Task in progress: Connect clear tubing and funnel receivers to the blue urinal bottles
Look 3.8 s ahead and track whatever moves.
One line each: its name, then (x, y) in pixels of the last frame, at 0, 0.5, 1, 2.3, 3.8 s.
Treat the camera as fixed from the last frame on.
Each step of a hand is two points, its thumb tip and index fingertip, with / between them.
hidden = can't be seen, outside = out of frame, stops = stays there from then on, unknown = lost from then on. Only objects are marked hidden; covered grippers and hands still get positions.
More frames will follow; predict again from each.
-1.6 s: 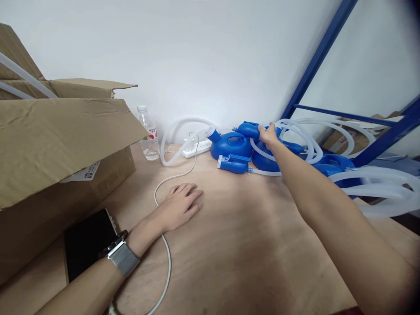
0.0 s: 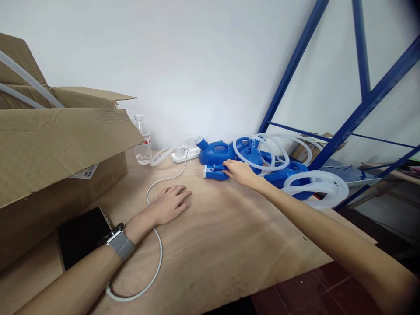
blue funnel receiver: (217, 172) (197, 196) (192, 187) (182, 194) (193, 204)
blue urinal bottle with white cap: (251, 159) (251, 159) (249, 162) (214, 176) (232, 180)
coiled clear tubing: (262, 154) (260, 161) (253, 160) (237, 182) (257, 187)
translucent funnel cap with strap: (205, 171) (185, 198) (178, 188) (167, 182) (162, 190)
left hand: (190, 201)/(191, 194) (198, 207)/(194, 175) (190, 193)/(187, 179) (176, 182)/(175, 174) (168, 181)/(165, 188)
right hand: (223, 170)/(224, 169) (201, 188)/(201, 185) (238, 157)/(248, 146) (193, 175)/(199, 168) (189, 220)/(184, 189)

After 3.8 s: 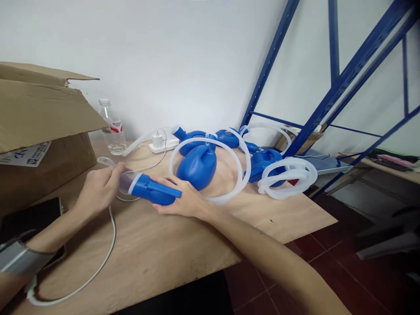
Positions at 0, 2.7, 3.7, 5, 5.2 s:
blue funnel receiver: (156, 191) (161, 184) (148, 192) stops
coiled clear tubing: (218, 171) (218, 171) (218, 171) (211, 181) (207, 178)
translucent funnel cap with strap: (125, 179) (132, 192) (99, 176) stops
left hand: (128, 168)/(132, 177) (140, 197)/(145, 169) (128, 176)/(139, 166) (144, 194)/(149, 178) (145, 193)/(149, 177)
right hand: (152, 207)/(149, 176) (152, 204)/(171, 160) (205, 136)/(209, 126) (210, 140)/(201, 141) (203, 136)/(199, 139)

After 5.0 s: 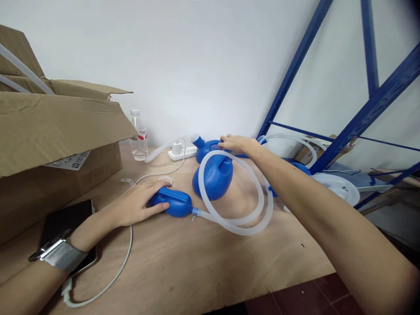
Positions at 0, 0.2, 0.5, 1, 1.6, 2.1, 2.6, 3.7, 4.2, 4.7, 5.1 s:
blue funnel receiver: (171, 202) (172, 203) (171, 202) (172, 201) (174, 202) (178, 207) (178, 207) (178, 207) (178, 207) (173, 204) (166, 189)
blue urinal bottle with white cap: (213, 176) (219, 178) (216, 179) (212, 181) (203, 177) (202, 178) (201, 178) (197, 176) (198, 177) (198, 170) (198, 170)
coiled clear tubing: (236, 194) (232, 191) (231, 191) (230, 192) (230, 194) (234, 205) (235, 206) (241, 207) (241, 207) (241, 207) (246, 200)
left hand: (170, 203)/(172, 186) (170, 203)/(172, 185) (171, 203)/(171, 186) (171, 202)/(172, 184) (170, 204)/(175, 183) (172, 210)/(181, 189) (173, 210)/(182, 189) (174, 209)/(180, 186) (173, 208)/(181, 187) (171, 198)/(174, 193) (159, 177)/(155, 187)
right hand: (230, 151)/(220, 150) (224, 146)/(218, 148) (223, 147)/(221, 150) (223, 140)/(223, 142) (224, 138)/(222, 140) (232, 139)/(230, 141) (227, 145)/(229, 134) (222, 142)/(221, 150) (224, 152)/(225, 149) (237, 210)/(229, 181) (248, 228)/(243, 225)

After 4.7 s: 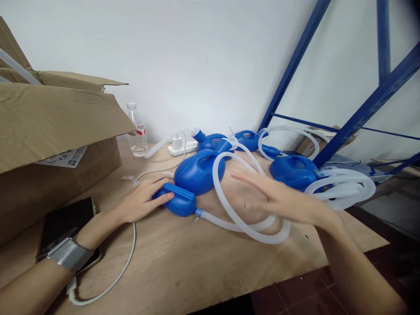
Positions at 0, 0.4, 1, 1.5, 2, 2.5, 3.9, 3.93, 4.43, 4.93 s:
blue funnel receiver: (177, 199) (169, 184) (159, 180) (161, 180) (163, 181) (164, 179) (165, 184) (165, 185) (161, 195) (146, 172)
coiled clear tubing: (249, 200) (251, 193) (238, 176) (238, 178) (241, 177) stops
left hand: (174, 194)/(177, 188) (161, 172)/(156, 183) (150, 170)/(146, 174) (150, 169)/(146, 174) (152, 172)/(149, 177) (150, 170)/(147, 177) (150, 172)/(150, 173) (152, 172)/(151, 174) (137, 185)/(147, 179) (119, 161)/(123, 169)
right hand: (243, 204)/(232, 175) (254, 222)/(248, 218) (190, 206)/(200, 190) (184, 195)/(189, 193) (185, 195)/(190, 190) (191, 186)/(192, 183) (182, 197)/(184, 181) (179, 198)/(184, 183) (177, 210)/(176, 212) (184, 203)/(182, 207)

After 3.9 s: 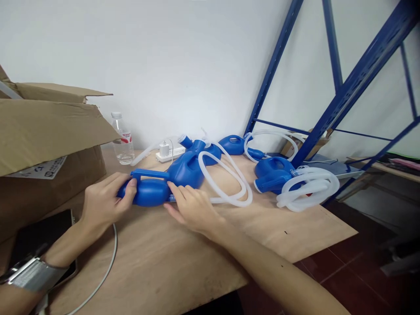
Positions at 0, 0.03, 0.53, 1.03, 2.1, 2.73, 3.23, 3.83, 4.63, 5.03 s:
blue funnel receiver: (148, 191) (149, 192) (144, 202) (129, 179) (115, 202) stops
blue urinal bottle with white cap: (186, 171) (186, 171) (186, 171) (186, 171) (177, 180) (176, 185) (178, 186) (182, 187) (185, 190) (186, 191)
coiled clear tubing: (225, 178) (225, 178) (224, 179) (225, 177) (249, 203) stops
left hand: (132, 179)/(133, 181) (133, 180)/(134, 181) (117, 193)/(128, 187) (98, 170)/(104, 178) (166, 180)/(165, 166) (175, 170)/(181, 157) (175, 170)/(184, 157) (178, 173)/(188, 160) (179, 175)/(193, 163) (180, 177)/(192, 165)
right hand: (166, 203)/(169, 187) (163, 204)/(169, 189) (159, 215)/(159, 218) (166, 208)/(167, 213) (197, 140)/(198, 146) (195, 143)/(198, 145) (197, 140)/(198, 142) (202, 145)/(213, 153) (222, 145)/(222, 159) (224, 153)/(225, 162)

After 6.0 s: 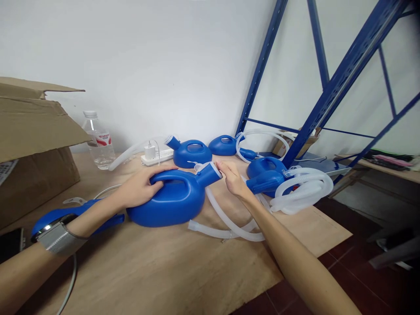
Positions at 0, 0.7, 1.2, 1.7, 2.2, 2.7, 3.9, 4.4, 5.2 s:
right hand: (216, 159)/(223, 175) (217, 174)/(225, 177) (214, 160)/(223, 177) (219, 170)/(223, 176) (219, 181)/(222, 178) (226, 184)/(224, 182) (226, 188)/(222, 186) (224, 183)/(226, 183) (222, 187)/(224, 184)

